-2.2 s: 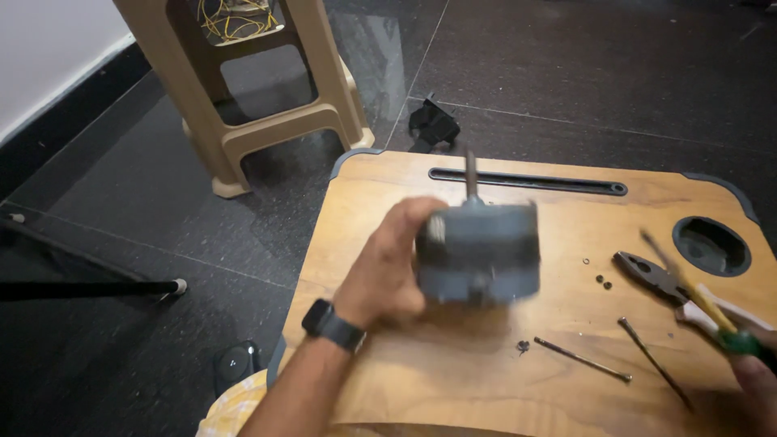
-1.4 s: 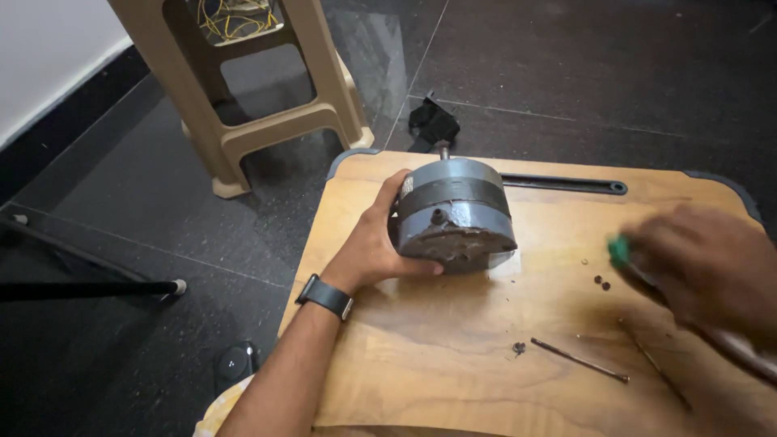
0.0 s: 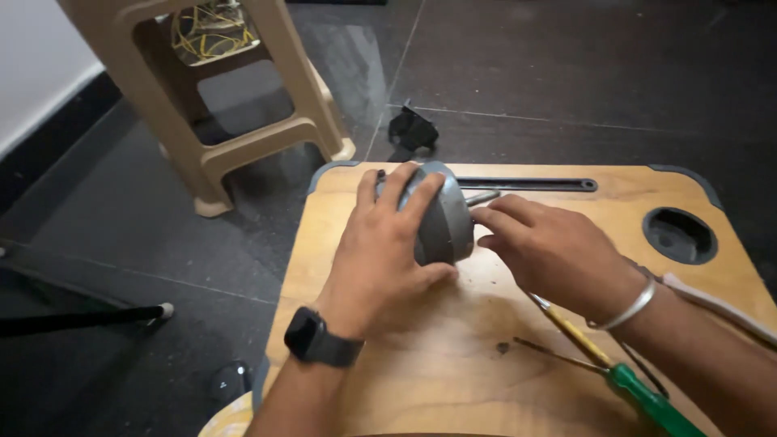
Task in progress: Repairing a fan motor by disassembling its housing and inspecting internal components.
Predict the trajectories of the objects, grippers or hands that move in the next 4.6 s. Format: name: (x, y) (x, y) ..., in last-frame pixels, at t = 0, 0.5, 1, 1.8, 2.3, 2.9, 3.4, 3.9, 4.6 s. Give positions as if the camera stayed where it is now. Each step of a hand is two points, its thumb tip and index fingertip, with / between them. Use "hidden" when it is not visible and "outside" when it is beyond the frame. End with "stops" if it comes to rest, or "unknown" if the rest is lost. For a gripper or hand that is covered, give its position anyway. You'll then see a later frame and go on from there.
grey cylindrical fan motor: (427, 215) (450, 226) (440, 225) (438, 216) (439, 221) (444, 212) (442, 215) (449, 222) (451, 225)
long thin metal bolt: hidden (523, 240) (579, 241) (577, 300) stops
left hand: (451, 273)/(433, 169) (440, 281)/(468, 193) (436, 271)/(462, 181) (436, 235)/(407, 158) (424, 234)/(407, 161) (430, 208)/(415, 171) (422, 217)/(428, 197) (426, 216)/(433, 173) (489, 198)/(485, 191)
right hand: (487, 244)/(477, 213) (537, 239)/(549, 259) (623, 263)/(626, 248) (466, 274)/(438, 161) (494, 272)/(466, 166) (496, 253)/(501, 227) (489, 250)/(486, 216) (498, 251)/(491, 228) (491, 231)/(493, 225)

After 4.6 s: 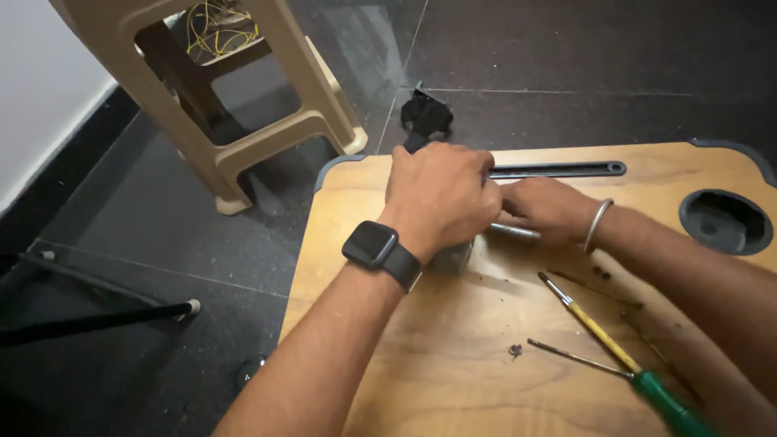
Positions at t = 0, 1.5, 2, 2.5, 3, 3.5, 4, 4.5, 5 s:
grey cylindrical fan motor: (444, 218) (443, 220) (436, 225) (423, 221) (438, 222) (443, 216) (427, 214) (432, 214) (473, 212)
long thin metal bolt: hidden hidden (548, 256) (543, 262) (535, 270) stops
left hand: (482, 188)/(480, 179) (480, 179)/(470, 186) (476, 182)/(470, 188) (410, 181)/(424, 151) (424, 269)/(375, 174) (444, 293)/(376, 168) (401, 216)/(411, 156) (408, 238)/(396, 165) (469, 300)/(382, 170)
right hand: (495, 218)/(497, 211) (552, 250)/(553, 231) (578, 260)/(620, 258) (434, 283)/(439, 160) (468, 257)/(422, 165) (480, 257)/(439, 155) (450, 283)/(472, 152) (472, 269)/(463, 151) (530, 263)/(475, 145)

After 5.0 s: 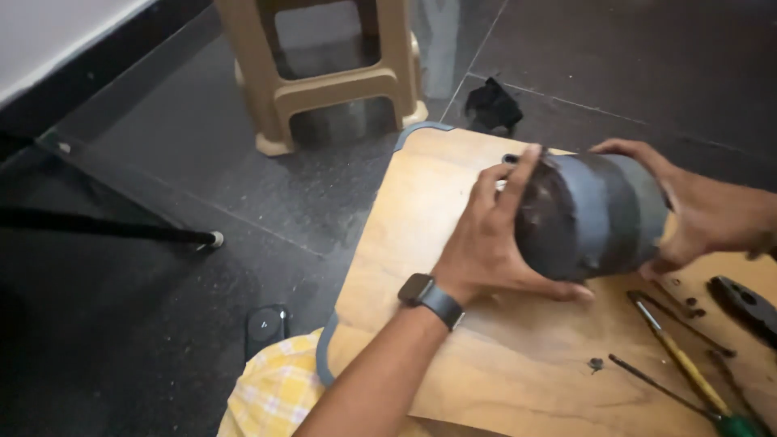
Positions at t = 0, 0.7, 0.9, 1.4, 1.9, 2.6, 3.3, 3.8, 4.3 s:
grey cylindrical fan motor: (591, 216) (589, 228) (587, 232) (563, 221) (559, 201) (563, 202) (556, 202) (573, 211) (562, 210)
left hand: (577, 303)/(521, 148) (577, 305)/(532, 157) (571, 311)/(537, 160) (535, 263)/(509, 152) (516, 177)/(537, 165) (536, 177)/(556, 145) (539, 167)/(558, 164) (576, 202)/(535, 149) (571, 231)/(535, 161)
right hand: (632, 282)/(588, 152) (625, 295)/(603, 155) (626, 299)/(599, 158) (589, 288)/(587, 169) (557, 269)/(629, 168) (550, 277)/(634, 165) (588, 306)/(631, 161) (579, 283)/(620, 138) (575, 279)/(580, 141)

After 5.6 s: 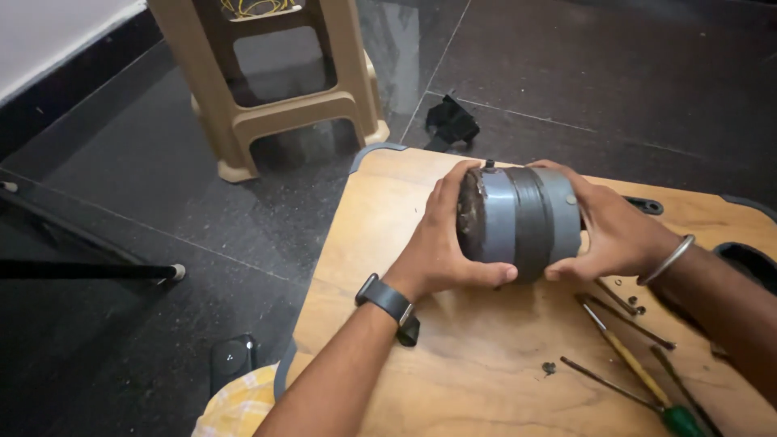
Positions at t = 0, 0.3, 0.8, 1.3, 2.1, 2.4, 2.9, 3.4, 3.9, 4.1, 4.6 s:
grey cylindrical fan motor: (520, 225) (523, 223) (520, 218) (519, 212) (506, 216) (509, 213) (514, 220) (525, 221) (518, 221) stops
left hand: (510, 277)/(481, 162) (519, 275)/(474, 155) (526, 270)/(472, 151) (524, 258)/(465, 151) (497, 243)/(484, 153) (495, 237)/(489, 152) (508, 244)/(492, 159) (540, 250)/(466, 165) (528, 245)/(482, 172) (530, 248)/(487, 174) (528, 248)/(480, 171)
right hand: (551, 280)/(529, 168) (553, 279)/(525, 174) (550, 273)/(528, 174) (541, 281)/(535, 155) (532, 292)/(555, 159) (530, 288)/(558, 159) (537, 287)/(546, 159) (563, 281)/(536, 159) (548, 288)/(541, 163) (543, 291)/(541, 162) (539, 297)/(543, 162)

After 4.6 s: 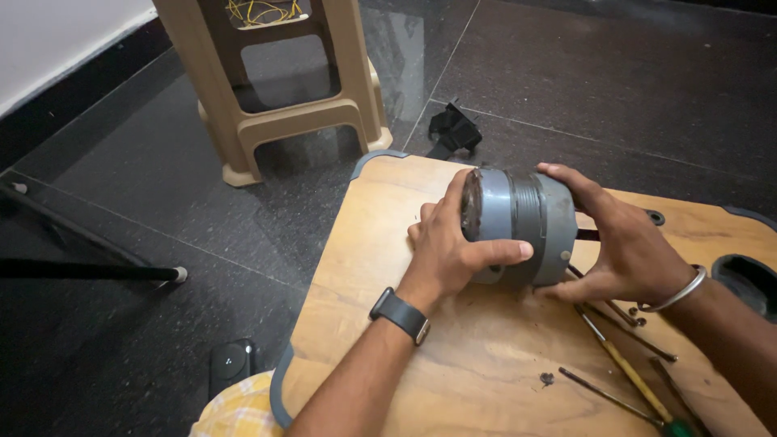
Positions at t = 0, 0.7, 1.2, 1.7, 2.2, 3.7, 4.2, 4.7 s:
right hand: (539, 302)/(544, 169) (536, 302)/(544, 171) (526, 303)/(538, 164) (520, 304)/(533, 165) (545, 291)/(524, 168) (530, 299)/(544, 168) (530, 294)/(519, 220) (529, 309)/(534, 174)

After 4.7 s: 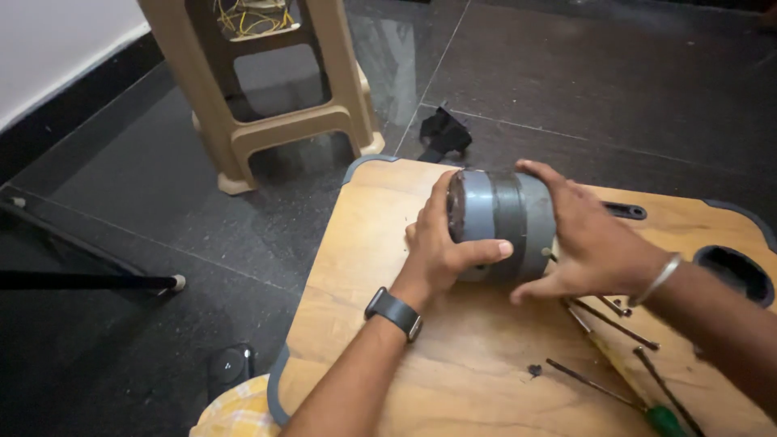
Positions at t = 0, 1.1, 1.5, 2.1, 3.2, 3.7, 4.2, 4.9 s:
grey cylindrical fan motor: (503, 227) (492, 221) (492, 220) (491, 222) (485, 220) (503, 229) stops
pliers with pale handles: (664, 332) (664, 332) (664, 332) (664, 332) (664, 332) (652, 331) (505, 281) (494, 320)
left hand: (506, 249)/(466, 172) (495, 237)/(452, 164) (493, 239)/(449, 164) (489, 237)/(454, 167) (476, 226)/(451, 161) (491, 294)/(469, 159) (492, 290)/(464, 163) (494, 289)/(461, 163)
right hand: (517, 303)/(519, 172) (489, 283)/(491, 163) (488, 288)/(489, 164) (492, 285)/(487, 165) (699, 352)/(701, 330) (772, 390)/(759, 355) (554, 292)/(536, 340) (538, 342)/(538, 373)

